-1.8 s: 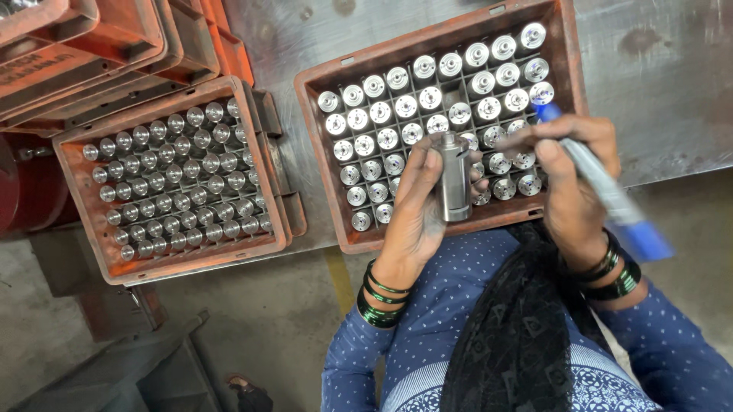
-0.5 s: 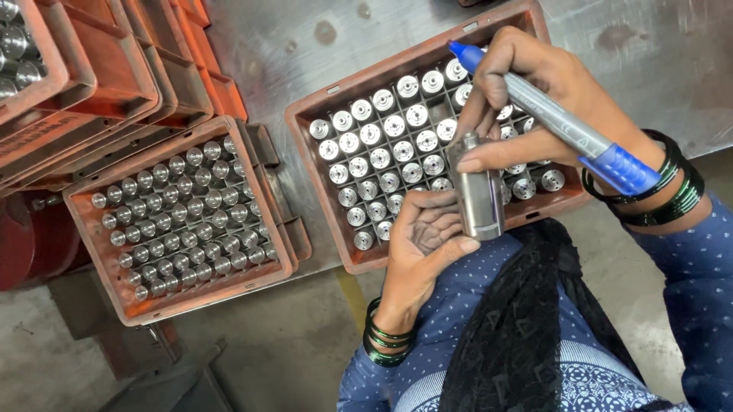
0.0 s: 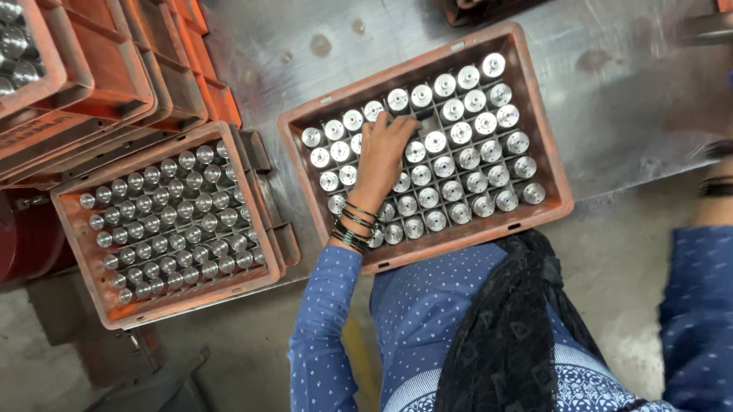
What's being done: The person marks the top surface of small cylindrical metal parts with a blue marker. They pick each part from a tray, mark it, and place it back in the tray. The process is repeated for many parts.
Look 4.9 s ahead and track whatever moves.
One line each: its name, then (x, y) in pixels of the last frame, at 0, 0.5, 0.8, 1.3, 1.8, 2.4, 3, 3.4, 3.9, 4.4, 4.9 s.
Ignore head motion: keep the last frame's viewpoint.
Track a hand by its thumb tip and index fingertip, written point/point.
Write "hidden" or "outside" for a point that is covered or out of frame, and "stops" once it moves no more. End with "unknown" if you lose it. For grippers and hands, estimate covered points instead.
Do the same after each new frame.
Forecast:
blue marker: (640, 112) outside (540, 198) (507, 261) (500, 282) (571, 218) (558, 185) (562, 182) (560, 185) (555, 207) (561, 270)
steel cylindrical part: (405, 126) (421, 120) (401, 183) (409, 223) (410, 220) (421, 130) (440, 109) (434, 118) stops
steel cylindrical part: (385, 138) (385, 138) (385, 138) (385, 138) (385, 138) (385, 138) (385, 138) (389, 132) (378, 130) (404, 210) (427, 223)
left hand: (396, 144)/(419, 120) (430, 129)/(415, 109) (380, 159)/(410, 162) (377, 193)/(416, 195) (375, 184)/(410, 185) (441, 136)/(416, 124) (457, 114)/(443, 91) (416, 110)/(387, 87) (389, 124)/(365, 104) (380, 182)/(417, 187) (404, 202)/(426, 199)
right hand: (641, 33)/outside outside (500, 170)/(522, 145) (436, 238)/(446, 228) (436, 247)/(442, 238) (504, 199)/(521, 184) (507, 170)/(519, 160) (510, 166)/(522, 153) (508, 169)/(520, 157) (498, 203)/(507, 189) (476, 242)/(490, 233)

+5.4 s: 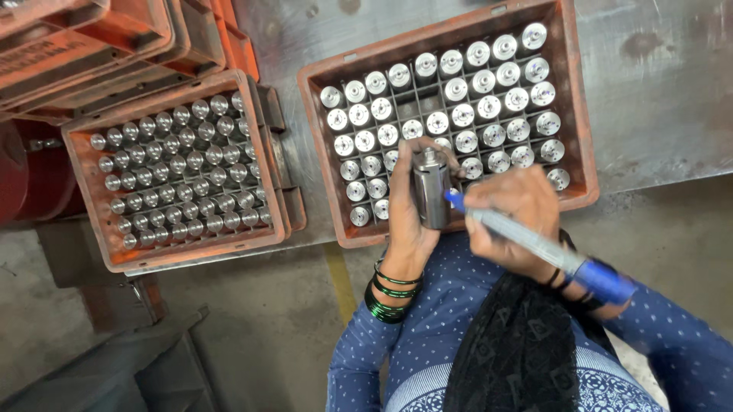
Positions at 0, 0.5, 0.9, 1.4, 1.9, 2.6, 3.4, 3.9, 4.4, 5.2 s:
blue marker: (538, 245) (528, 230) (593, 171) (582, 164) (565, 163) (506, 237) (495, 241) (548, 195) (539, 171) (540, 169)
steel cylindrical part: (433, 190) (426, 170) (428, 97) (425, 89) stops
steel cylindrical part: (381, 109) (381, 109) (381, 109) (384, 104) (358, 153) (404, 194) (406, 198) (385, 96) (396, 93) (397, 93)
steel cylindrical part: (359, 114) (359, 114) (359, 114) (359, 114) (359, 114) (359, 114) (359, 114) (359, 114) (359, 114) (339, 98)
left hand: (402, 148)/(435, 152) (397, 124)/(425, 130) (451, 89)/(428, 66) (401, 101)/(383, 65) (329, 138)/(362, 126) (362, 155)/(394, 156) (364, 158)/(398, 161) (402, 97)/(376, 79) (411, 98)/(395, 67) (348, 100)/(312, 69)
right hand: (469, 208)/(481, 201) (466, 199)/(477, 187) (538, 147)/(557, 135) (531, 141)/(547, 130) (512, 147)/(529, 134) (434, 216)/(440, 203) (427, 208)/(434, 199) (487, 172)/(503, 161) (492, 156)/(505, 146) (493, 155)/(507, 146)

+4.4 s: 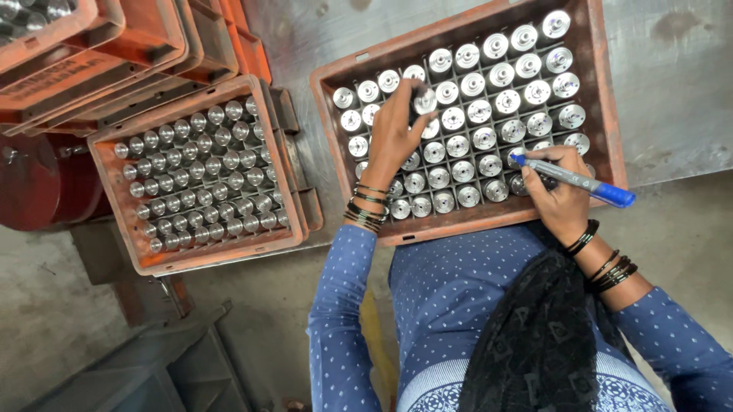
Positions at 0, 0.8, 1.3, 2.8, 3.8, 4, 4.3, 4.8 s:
blue marker: (572, 179) (572, 175) (589, 229) (583, 187) (576, 175) (579, 179) (577, 179) (554, 217)
steel cylindrical part: (371, 114) (366, 108) (439, 180) (400, 112) stops
steel cylindrical part: (350, 120) (350, 120) hidden hidden (356, 120) (358, 122) (326, 112) (410, 171)
left hand: (440, 108)/(424, 80) (380, 115)/(347, 89) (412, 145)/(441, 140) (421, 112)/(396, 99) (365, 122)/(350, 94) (361, 113)/(354, 95) (339, 140)/(294, 120) (380, 148)/(397, 145)
right hand: (522, 163)/(536, 154) (523, 162)/(537, 153) (510, 209)/(527, 194) (524, 173)/(541, 161) (524, 160)/(541, 152) (526, 163)/(543, 153) (524, 164)/(540, 154) (483, 205)/(498, 189)

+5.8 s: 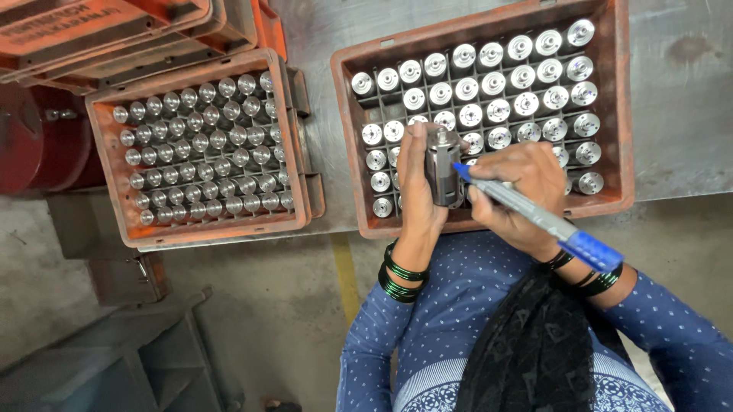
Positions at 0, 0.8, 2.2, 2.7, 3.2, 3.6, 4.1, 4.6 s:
blue marker: (536, 215) (572, 182) (554, 218) (543, 236) (555, 210) (578, 172) (576, 168) (577, 166)
steel cylindrical part: (446, 168) (388, 106) stops
steel cylindrical part: (372, 134) hidden (445, 173) (448, 176) (423, 162) (367, 108) stops
steel cylindrical part: (394, 130) (394, 130) (394, 130) (394, 130) (394, 130) (394, 130) (393, 121) (419, 82)
left hand: (415, 130)/(437, 132) (411, 108)/(393, 87) (436, 139)/(447, 143) (433, 137)/(455, 143) (421, 136)/(415, 130) (381, 116)/(368, 95) (404, 133)/(394, 98) (394, 117)/(404, 79)
right hand: (472, 188)/(485, 180) (524, 169)/(536, 159) (488, 189)/(502, 178) (484, 199)/(496, 193) (492, 189)/(508, 177) (525, 160)/(540, 152) (525, 159)/(540, 150) (525, 153)/(539, 144)

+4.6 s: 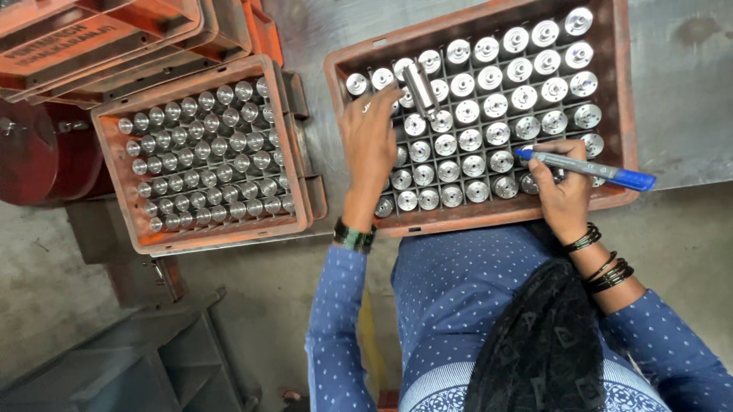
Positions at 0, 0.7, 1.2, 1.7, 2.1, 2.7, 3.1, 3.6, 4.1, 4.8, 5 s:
blue marker: (584, 168) (594, 174) (582, 233) (558, 259) (563, 227) (414, 136) (473, 213) (541, 251) (525, 253) (518, 152) (471, 133)
steel cylindrical part: (419, 89) (445, 160) (465, 174) (454, 174) (435, 166) (367, 137) stops
steel cylindrical part: (415, 125) (415, 125) (415, 125) (415, 125) (415, 125) (412, 151) (410, 171) (426, 185) (427, 187) (384, 133) (389, 131)
left hand: (395, 125)/(403, 88) (422, 127)/(458, 117) (456, 146)/(453, 133) (436, 136)/(450, 130) (421, 138)/(418, 131) (374, 150)/(363, 124) (364, 137)/(405, 127) (401, 151)/(422, 148) (389, 146)/(422, 149) (398, 139)/(369, 125) (389, 137)/(380, 121)
right hand: (530, 156)/(545, 146) (530, 169)/(542, 157) (494, 194)/(511, 186) (489, 214)/(496, 203) (489, 192)/(500, 182) (400, 148)/(400, 113) (427, 224)/(451, 201) (456, 202)/(468, 194) (446, 213)/(456, 203) (468, 132)/(475, 117) (440, 131)/(454, 110)

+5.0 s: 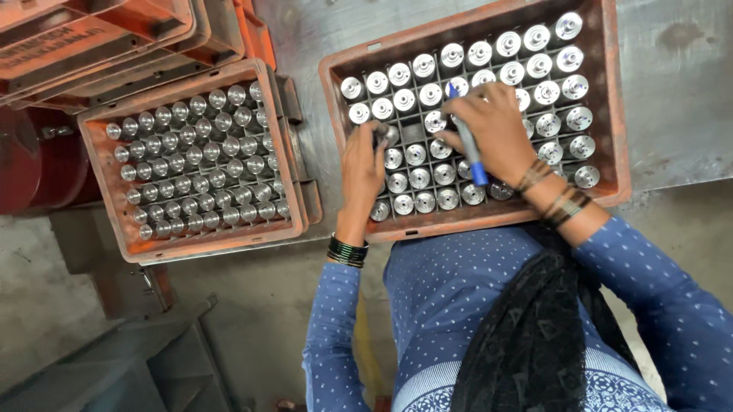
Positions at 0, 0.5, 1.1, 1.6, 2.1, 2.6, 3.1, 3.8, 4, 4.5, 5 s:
blue marker: (467, 135) (482, 199) (522, 224) (535, 221) (533, 140) (482, 118) (518, 214) (552, 229) (574, 206) (568, 129) (509, 118)
steel cylindrical part: (435, 121) (428, 156) (434, 177) (436, 172) (406, 126) (409, 125) (409, 125) (409, 125) (409, 125) hidden hidden
steel cylindrical part: (463, 113) (463, 113) (463, 113) (463, 113) (463, 113) (465, 108) (458, 161) (459, 169) (463, 166) (431, 119) (438, 119)
left hand: (387, 140)/(379, 125) (388, 130)/(420, 119) (413, 142)/(429, 139) (403, 136)/(435, 136) (423, 131)/(401, 114) (418, 122)/(405, 108) (431, 125)/(452, 128) (435, 129)/(456, 132) (435, 130)/(453, 131) (449, 125)/(427, 107) (445, 127)/(429, 102)
right hand: (437, 133)/(451, 114) (442, 203)/(458, 163) (451, 195)/(462, 184) (462, 192)/(470, 182) (489, 117)/(502, 100) (448, 126)/(464, 93) (480, 186)/(497, 159) (483, 194)/(493, 184) (496, 180)/(509, 171) (529, 104)/(541, 93) (474, 126)/(497, 93)

